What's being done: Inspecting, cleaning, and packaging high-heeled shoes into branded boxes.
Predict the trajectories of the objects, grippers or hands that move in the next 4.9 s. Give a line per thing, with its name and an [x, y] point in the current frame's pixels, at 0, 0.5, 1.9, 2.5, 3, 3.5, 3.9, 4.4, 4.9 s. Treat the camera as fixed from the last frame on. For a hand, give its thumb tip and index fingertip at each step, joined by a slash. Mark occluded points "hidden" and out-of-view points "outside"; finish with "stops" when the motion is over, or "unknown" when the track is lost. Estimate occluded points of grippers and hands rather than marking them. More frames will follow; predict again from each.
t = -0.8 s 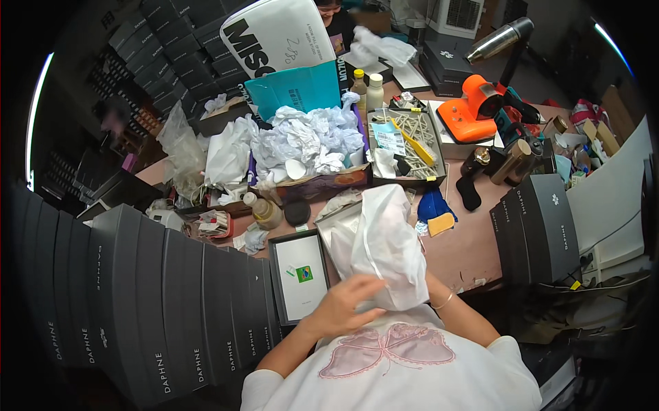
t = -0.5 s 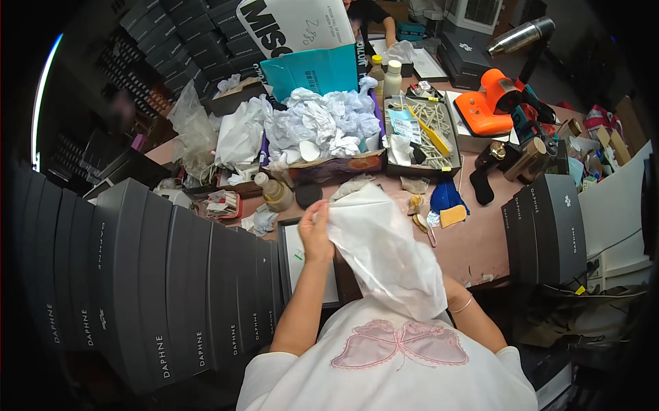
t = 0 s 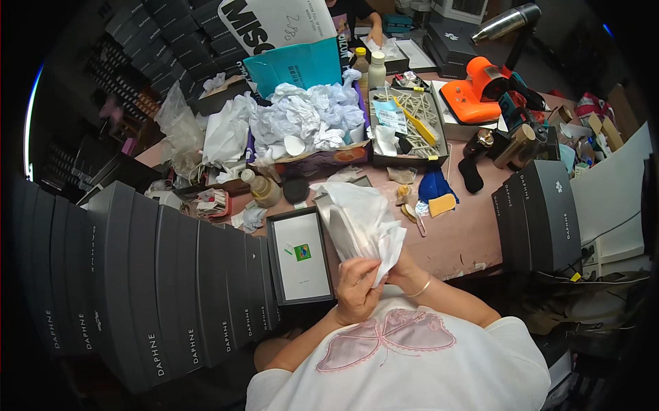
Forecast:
shoe in a loose white dust bag: [362, 228] [359, 246] [372, 246] [310, 254] [375, 250] [477, 254] [450, 241] [378, 225] [354, 232]
second shoe wrapped in white bag: [339, 220] [339, 220] [339, 220] [339, 220] [350, 231] [358, 238] [361, 240] [341, 229] hidden
left hand: [384, 278]/[381, 267] [350, 265]/[351, 256] [324, 280]/[336, 273] [317, 253]/[346, 240] [336, 242]/[333, 214] [388, 242]/[399, 222] [367, 241]/[373, 235] [368, 263]/[368, 249] [328, 259]/[320, 251]
right hand: [377, 236]/[364, 232] [357, 251]/[359, 248] [417, 230]/[396, 210] [320, 300]/[310, 306] [394, 242]/[382, 237] [497, 254]/[482, 234] [466, 245]/[456, 231] [387, 220]/[382, 208] [377, 237]/[370, 218]

